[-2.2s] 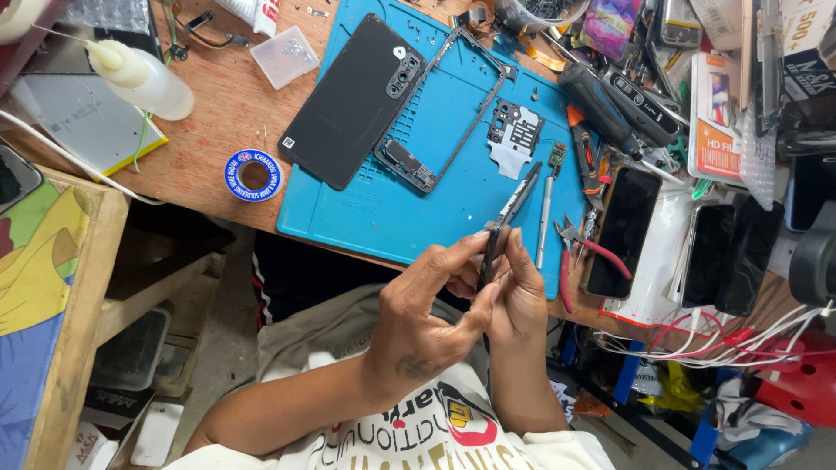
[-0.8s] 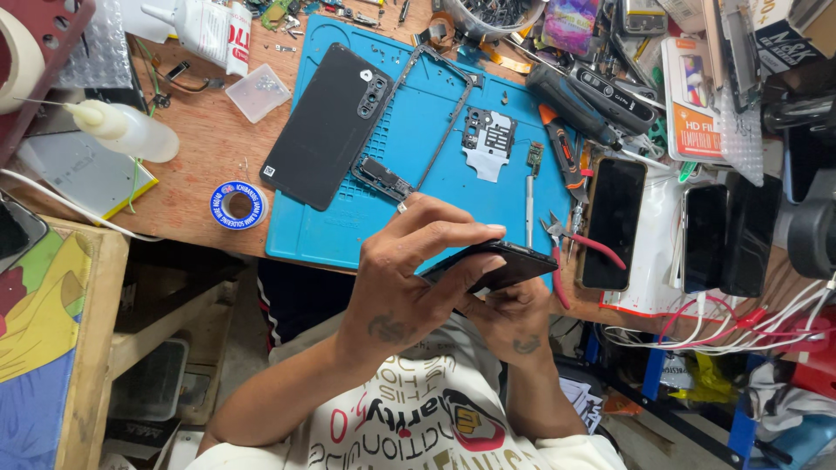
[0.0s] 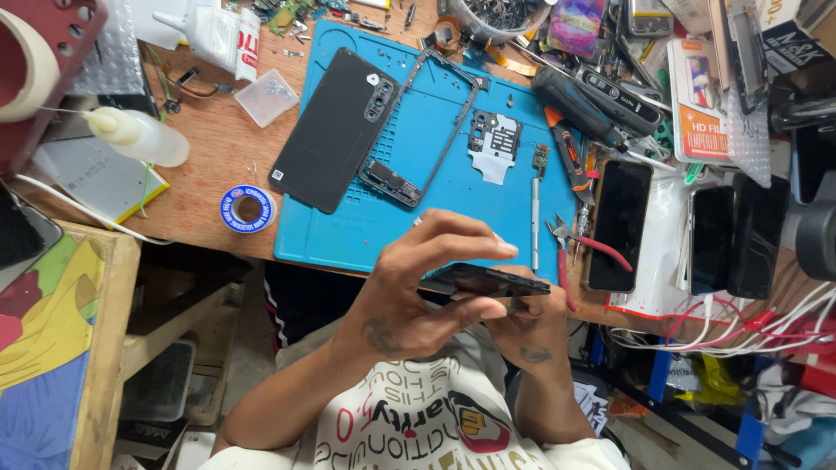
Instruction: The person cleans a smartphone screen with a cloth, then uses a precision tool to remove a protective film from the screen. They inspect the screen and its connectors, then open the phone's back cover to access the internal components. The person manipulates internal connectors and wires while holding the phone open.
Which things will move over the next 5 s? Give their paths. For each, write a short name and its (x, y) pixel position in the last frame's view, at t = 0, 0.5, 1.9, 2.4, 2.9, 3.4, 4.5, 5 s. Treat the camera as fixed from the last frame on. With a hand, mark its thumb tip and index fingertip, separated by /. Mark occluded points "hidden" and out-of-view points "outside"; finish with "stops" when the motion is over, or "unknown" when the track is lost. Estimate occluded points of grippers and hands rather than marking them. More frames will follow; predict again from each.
opened smartphone with exposed battery: (483, 281) (447, 272) (456, 295) (455, 300) (453, 302) (478, 279) (422, 212) (420, 222)
left hand: (499, 312)/(502, 253) (465, 274)/(462, 248) (428, 302)/(421, 284) (425, 309)/(417, 288) (440, 311)/(439, 288) (457, 292)/(415, 193) (425, 257)/(439, 232) (426, 261)/(434, 238)
right hand: (472, 298)/(480, 280) (456, 306)/(468, 283) (506, 322)/(506, 293) (530, 311)/(518, 297) (506, 307)/(501, 286) (510, 313)/(530, 292) (504, 305)/(493, 256) (446, 302)/(467, 256)

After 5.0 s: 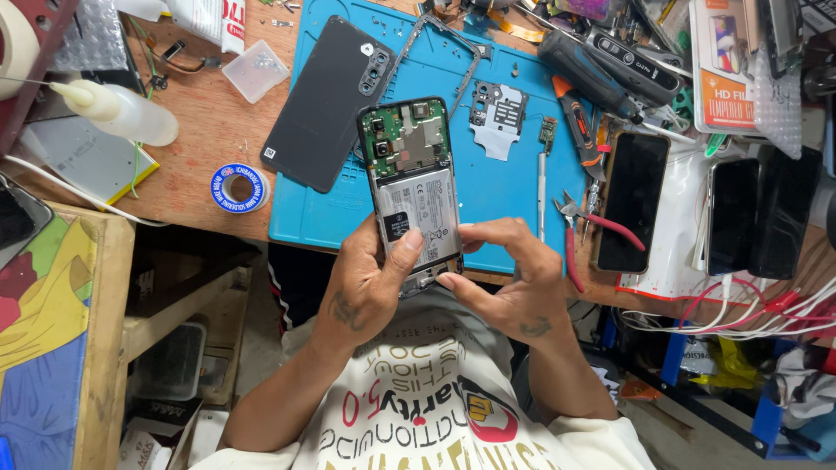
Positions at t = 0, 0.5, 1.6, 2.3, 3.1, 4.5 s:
opened smartphone with exposed battery: (413, 196) (384, 194) (334, 184) (347, 182) (347, 180) (344, 191)
small green circuit board: (546, 129) (546, 129) hidden (639, 112) (440, 254) (433, 239)
left hand: (418, 236)/(428, 213) (441, 284)/(410, 218) (406, 256)/(375, 213) (415, 248)/(385, 211) (423, 234)/(395, 212) (424, 236)/(397, 220)
right hand: (442, 279)/(463, 230) (481, 238)/(494, 201) (579, 123)/(590, 107) (644, 132)/(664, 119) (457, 254)/(467, 240) (446, 242)/(464, 240)

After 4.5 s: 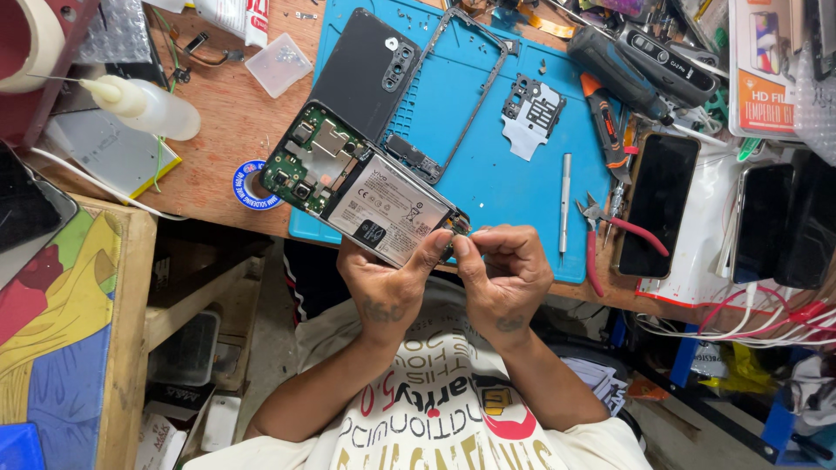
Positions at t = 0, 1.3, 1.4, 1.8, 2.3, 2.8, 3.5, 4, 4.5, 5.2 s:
opened smartphone with exposed battery: (364, 187) (367, 184) (366, 185) (360, 192) (358, 188) (351, 207) (351, 207) (354, 199) (361, 191) (366, 191)
left hand: (443, 236)/(417, 218) (437, 231)/(410, 213) (436, 232)/(410, 214) (436, 231)/(409, 216) (427, 224)/(400, 210) (434, 232)/(410, 219) (436, 229)/(408, 216) (430, 224)/(405, 210) (419, 227)/(401, 212) (441, 244)/(410, 219)
right hand: (464, 242)/(483, 241) (440, 268)/(477, 231) (435, 273)/(475, 230) (438, 262)/(470, 226) (434, 261)/(465, 224) (438, 259)/(468, 224) (439, 255)/(469, 229) (434, 252)/(466, 210) (441, 253)/(478, 214) (453, 266)/(480, 240)

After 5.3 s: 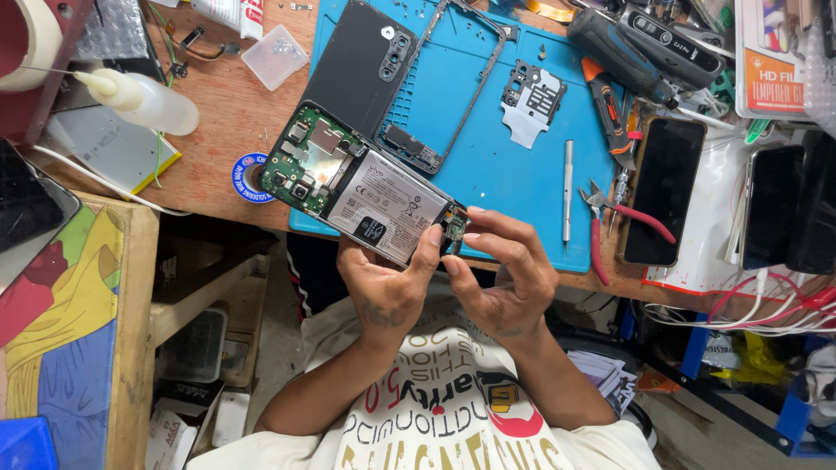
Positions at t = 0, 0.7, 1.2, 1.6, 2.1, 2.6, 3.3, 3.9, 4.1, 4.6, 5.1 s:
opened smartphone with exposed battery: (362, 184) (360, 187) (364, 187) (364, 190) (375, 178) (382, 172) (394, 145) (392, 151) (391, 150) (391, 150) (398, 159)
small green circuit board: (453, 232) (449, 233) (451, 236) (452, 236) (451, 243) (449, 244) (442, 233) (440, 237) (439, 237) (439, 239) (442, 249)
left hand: (436, 234)/(404, 211) (428, 235)/(409, 215) (428, 239)/(412, 217) (431, 241)/(413, 221) (437, 238)/(418, 213) (438, 237)/(420, 206) (420, 238)/(412, 184) (422, 239)/(413, 184) (424, 239)/(413, 186) (430, 239)/(413, 186) (430, 251)/(414, 195)
right hand: (448, 259)/(472, 236) (434, 256)/(473, 232) (441, 257)/(461, 201) (453, 253)/(459, 216) (469, 236)/(466, 218) (473, 234)/(470, 222) (467, 232)/(464, 216) (462, 234)/(461, 220) (459, 232)/(460, 219) (453, 239)/(459, 225) (480, 237)/(468, 235)

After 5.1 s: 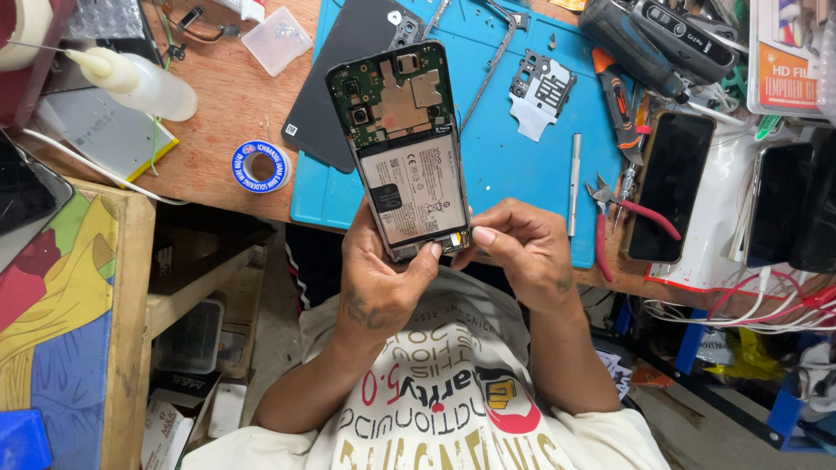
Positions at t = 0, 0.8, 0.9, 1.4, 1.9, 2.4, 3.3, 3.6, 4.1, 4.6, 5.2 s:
opened smartphone with exposed battery: (401, 151) (400, 156) (399, 156) (405, 167) (401, 171) (397, 174) (397, 169) (393, 164) (394, 161) (402, 164) (416, 181)
left hand: (433, 247)/(418, 188) (433, 253)/(416, 201) (435, 252)/(416, 199) (445, 255)/(425, 212) (446, 258)/(425, 217) (443, 259)/(420, 219) (454, 258)/(424, 213) (451, 251)/(424, 206) (447, 257)/(423, 207) (452, 263)/(427, 214) (454, 273)/(431, 229)
right hand: (484, 233)/(472, 231) (465, 255)/(466, 233) (471, 249)/(467, 230) (478, 240)/(475, 227) (480, 243)/(477, 232) (477, 244)/(475, 233) (479, 243)/(477, 232) (476, 243)/(471, 227) (487, 253)/(476, 235) (479, 256)/(479, 239) (482, 262)/(486, 249)

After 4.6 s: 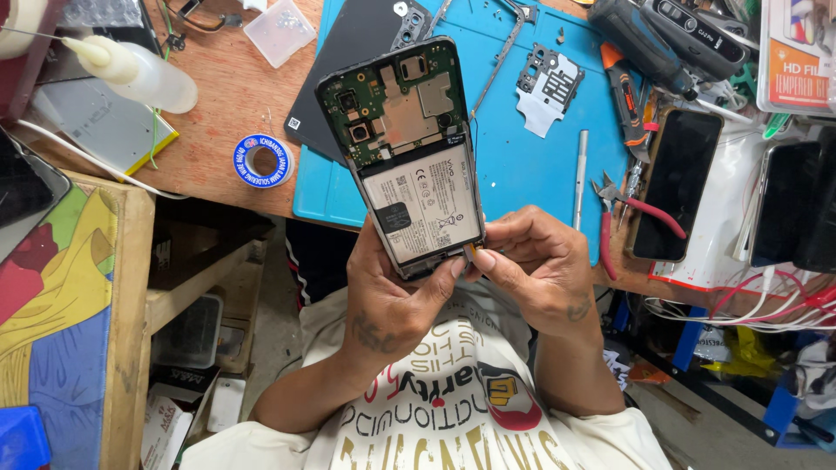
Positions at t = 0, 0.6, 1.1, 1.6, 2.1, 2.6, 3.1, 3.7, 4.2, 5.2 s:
opened smartphone with exposed battery: (408, 159) (422, 177) (415, 175) (414, 174) (420, 187) (424, 190) (420, 154) (433, 144) (441, 148) (430, 138)
small green circuit board: (453, 256) hidden hidden hidden hidden hidden (461, 246) (470, 242) (472, 245) (474, 233)
left hand: (457, 262)/(432, 211) (459, 272)/(436, 227) (458, 271)/(435, 229) (458, 272)/(435, 229) (457, 276)/(441, 240) (460, 275)/(443, 240) (464, 254)/(437, 201) (480, 253)/(449, 186) (474, 262)/(453, 199) (463, 241)/(449, 180)
right hand: (484, 255)/(485, 238) (488, 261)/(492, 248) (485, 261)/(491, 247) (484, 261)/(489, 249) (492, 270)/(492, 251) (489, 262)/(491, 247) (490, 242)/(491, 231) (493, 234)/(495, 223) (494, 230)/(497, 220) (495, 226)/(494, 214)

